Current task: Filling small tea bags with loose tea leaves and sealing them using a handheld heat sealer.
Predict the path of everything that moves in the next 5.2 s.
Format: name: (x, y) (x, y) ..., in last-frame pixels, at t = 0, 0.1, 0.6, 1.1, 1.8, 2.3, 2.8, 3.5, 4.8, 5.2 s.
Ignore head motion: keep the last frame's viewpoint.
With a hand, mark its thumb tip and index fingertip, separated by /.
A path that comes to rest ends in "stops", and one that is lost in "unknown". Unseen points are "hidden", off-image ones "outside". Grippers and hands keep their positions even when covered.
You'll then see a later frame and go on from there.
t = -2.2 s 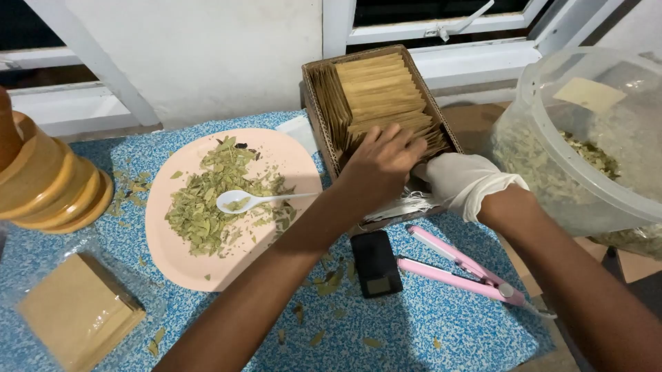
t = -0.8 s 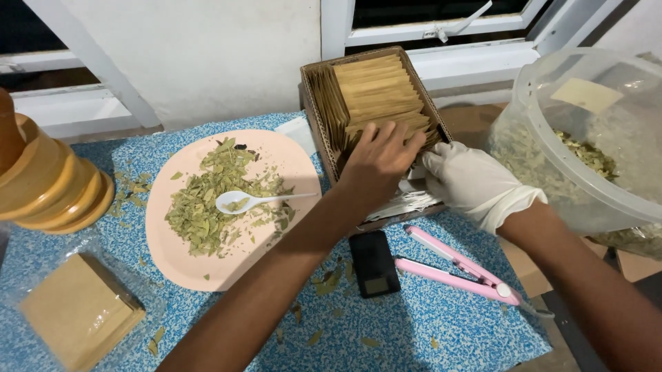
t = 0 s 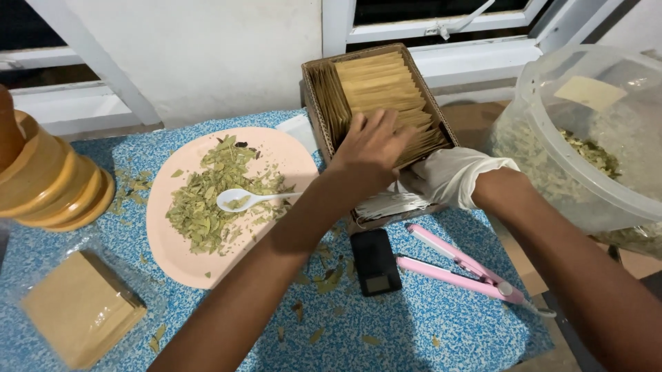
small white tea bag: hidden hidden hidden hidden (425, 174) (391, 188) (279, 236) (273, 259) (281, 265) (280, 259)
left hand: (388, 174)/(404, 141) (389, 172)/(402, 143) (390, 174)/(410, 136) (394, 158)/(411, 140) (401, 168)/(404, 149) (387, 183)/(381, 185) (272, 232)/(279, 227) (280, 265)/(271, 257) (283, 265)/(274, 261) (271, 252)/(267, 252)
right hand: (413, 195)/(424, 190) (406, 190)/(425, 190) (411, 190)/(419, 186) (411, 191)/(415, 190) (434, 166)/(437, 167) (381, 160)/(395, 168) (286, 233)/(280, 223) (278, 262)/(281, 257) (277, 253)/(285, 253) (281, 247)/(288, 249)

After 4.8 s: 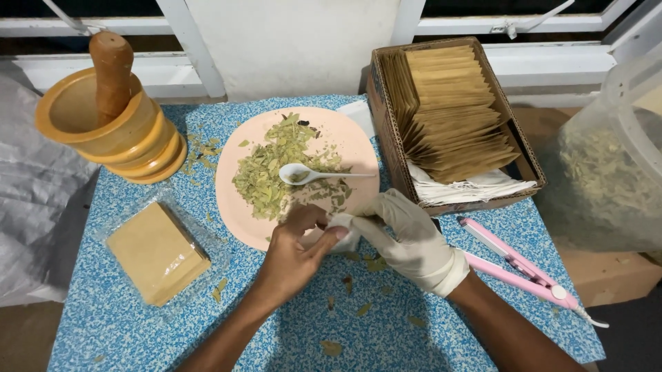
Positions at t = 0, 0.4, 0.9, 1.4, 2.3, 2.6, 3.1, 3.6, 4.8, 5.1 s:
small white tea bag: (344, 232) (345, 227) (347, 223) (346, 223) (352, 213) (352, 213) (342, 230) (340, 238) (345, 232) (354, 241)
left hand: (344, 233)/(333, 230) (334, 219)/(329, 220) (346, 229)/(335, 223) (337, 221)/(327, 222) (346, 229)/(337, 223) (343, 228)/(336, 225) (335, 223)/(329, 220) (337, 225)/(336, 226) (329, 223)/(338, 221) (335, 241)/(343, 241)
right hand: (345, 219)/(353, 221) (350, 215)/(356, 217) (347, 214)/(357, 214) (352, 213)/(357, 211) (362, 201)/(359, 180) (366, 202)/(364, 189) (344, 225)/(343, 215) (335, 236)/(339, 231) (351, 225)/(349, 212) (351, 233)/(349, 218)

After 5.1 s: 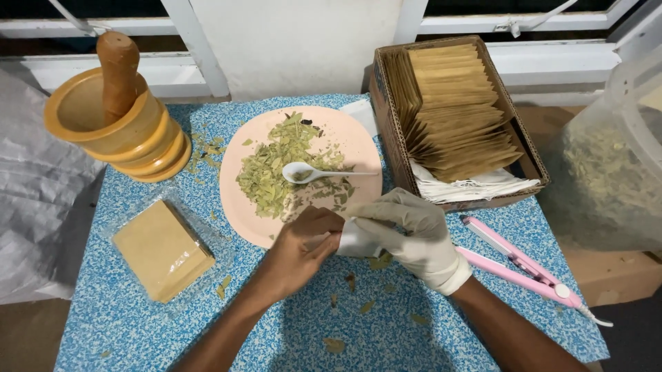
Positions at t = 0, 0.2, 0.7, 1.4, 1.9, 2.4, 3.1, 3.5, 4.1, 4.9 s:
small white tea bag: (357, 240) (361, 239) (356, 220) (346, 227) (347, 228) stops
left hand: (338, 240)/(346, 240) (342, 238)/(352, 241) (306, 201)/(312, 191) (345, 228)/(341, 215) (348, 230)/(346, 226) (350, 231)/(342, 252) (349, 248)/(343, 233) (347, 234)/(344, 228) (350, 230)/(344, 222) (345, 233)/(343, 227)
right hand: (354, 232)/(352, 217) (359, 221)/(360, 210) (357, 213)/(358, 202) (349, 221)/(345, 212) (354, 218)/(349, 203) (347, 228)/(347, 217) (347, 230)/(343, 219) (345, 231)/(346, 218) (348, 226)/(350, 217) (342, 225)/(348, 221)

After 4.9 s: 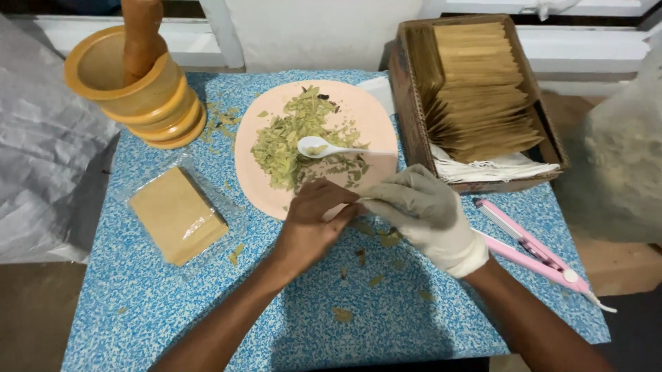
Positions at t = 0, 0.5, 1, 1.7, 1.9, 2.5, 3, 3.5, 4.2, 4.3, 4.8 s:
small white tea bag: (366, 209) (378, 200) (371, 199) (376, 207) (375, 208) (371, 205) (375, 212) stops
pink handheld heat sealer: hidden (520, 248) (520, 249) (462, 232) (428, 218) (400, 208) (399, 212) stops
right hand: (363, 200)/(369, 196) (489, 249)/(519, 203) (500, 268)/(522, 228) (436, 258)/(444, 194) (407, 238)/(416, 180) (382, 234)/(389, 177) (370, 234)/(391, 195) (374, 232)/(393, 195) (376, 231)/(392, 202) stops

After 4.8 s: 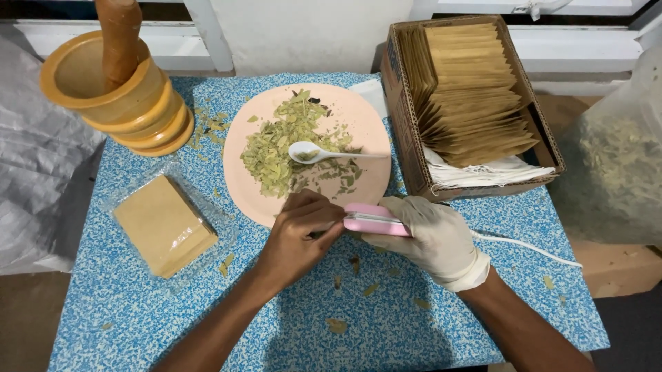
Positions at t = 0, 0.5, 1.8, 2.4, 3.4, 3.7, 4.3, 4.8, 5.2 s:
left hand: (344, 222)/(352, 221) (347, 220)/(353, 219) (349, 222)/(351, 222) (348, 222)/(352, 223) (355, 227)/(351, 222) (353, 224)/(350, 220) (350, 226)/(345, 198) (353, 220)/(352, 213) (354, 223)/(353, 216)
right hand: (368, 236)/(383, 209) (366, 234)/(382, 208) (372, 232)/(390, 220) (372, 232)/(390, 221) (376, 228)/(394, 211) (375, 228)/(395, 211) (375, 229)/(395, 215) stops

